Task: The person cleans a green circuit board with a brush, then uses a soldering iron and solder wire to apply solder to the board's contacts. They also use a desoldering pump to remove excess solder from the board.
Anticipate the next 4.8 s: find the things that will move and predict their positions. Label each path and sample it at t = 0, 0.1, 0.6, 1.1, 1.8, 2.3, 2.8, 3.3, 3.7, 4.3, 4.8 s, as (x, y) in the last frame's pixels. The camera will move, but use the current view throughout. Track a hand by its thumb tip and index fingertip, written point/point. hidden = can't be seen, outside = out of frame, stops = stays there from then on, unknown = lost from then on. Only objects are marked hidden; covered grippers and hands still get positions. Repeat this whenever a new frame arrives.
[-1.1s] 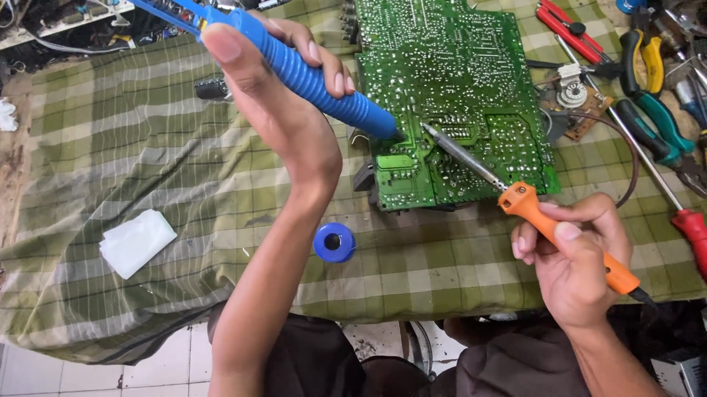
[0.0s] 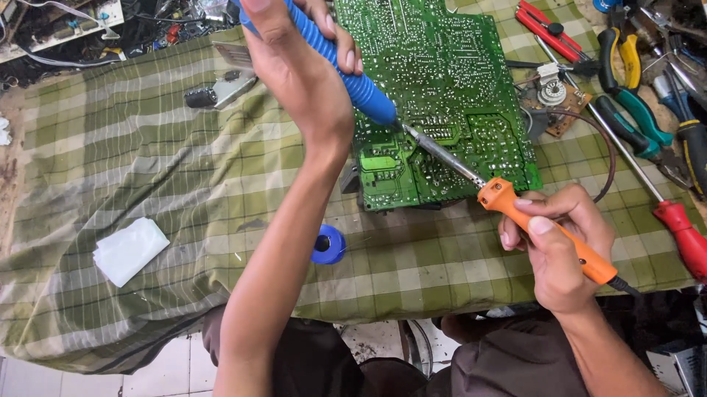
blue desoldering pump: (306, 35) (308, 35) (330, 32) (333, 23) (377, 304) (370, 353) (409, 202) (216, 67) (191, 74) (190, 87) (217, 72)
orange-handled soldering iron: (505, 201) (505, 201) (505, 201) (508, 205) (593, 225) (537, 265) (680, 176) (505, 212) (499, 213) (506, 204) (512, 195)
left hand: (258, 7)/(304, 11) (261, 5)/(306, 12) (287, 6)/(319, 3) outside/(326, 2) (394, 293)/(367, 289) (396, 317)/(380, 339) (424, 242)/(396, 209) (151, 42)/(254, 69) (134, 61)/(223, 61) (106, 71)/(227, 74) (140, 44)/(242, 60)
right hand: (535, 220)/(529, 221) (535, 220)/(530, 221) (534, 222)/(528, 221) (542, 225)/(533, 219) (668, 312)/(615, 263) (576, 350)/(553, 318) outside/(675, 201) (538, 239)/(535, 222) (531, 242)/(529, 229) (542, 224)/(540, 218) (550, 208)/(547, 209)

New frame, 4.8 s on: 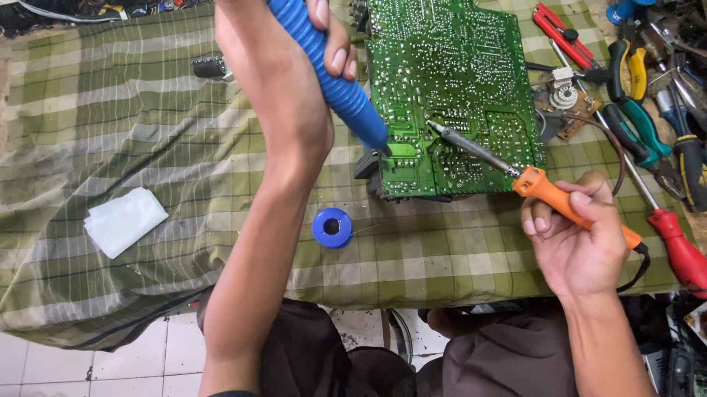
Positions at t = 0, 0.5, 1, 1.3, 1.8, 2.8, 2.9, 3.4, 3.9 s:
blue desoldering pump: (293, 17) (376, 10) (380, 9) (383, 18) (388, 132) (396, 315) (411, 291) (258, 147) (274, 147)
orange-handled soldering iron: (536, 185) (536, 193) (536, 194) (536, 196) (617, 196) (503, 257) (544, 227) (561, 137) (547, 165)
left hand: outside/(312, 9) outside outside outside unknown
right hand: (573, 200)/(570, 201) (569, 212)/(570, 211) (568, 215)/(572, 214) (567, 216)/(570, 213) (659, 233)/(645, 213) (539, 322)/(521, 300) (598, 281)/(567, 262) (607, 161)/(593, 156) (590, 181)/(579, 179)

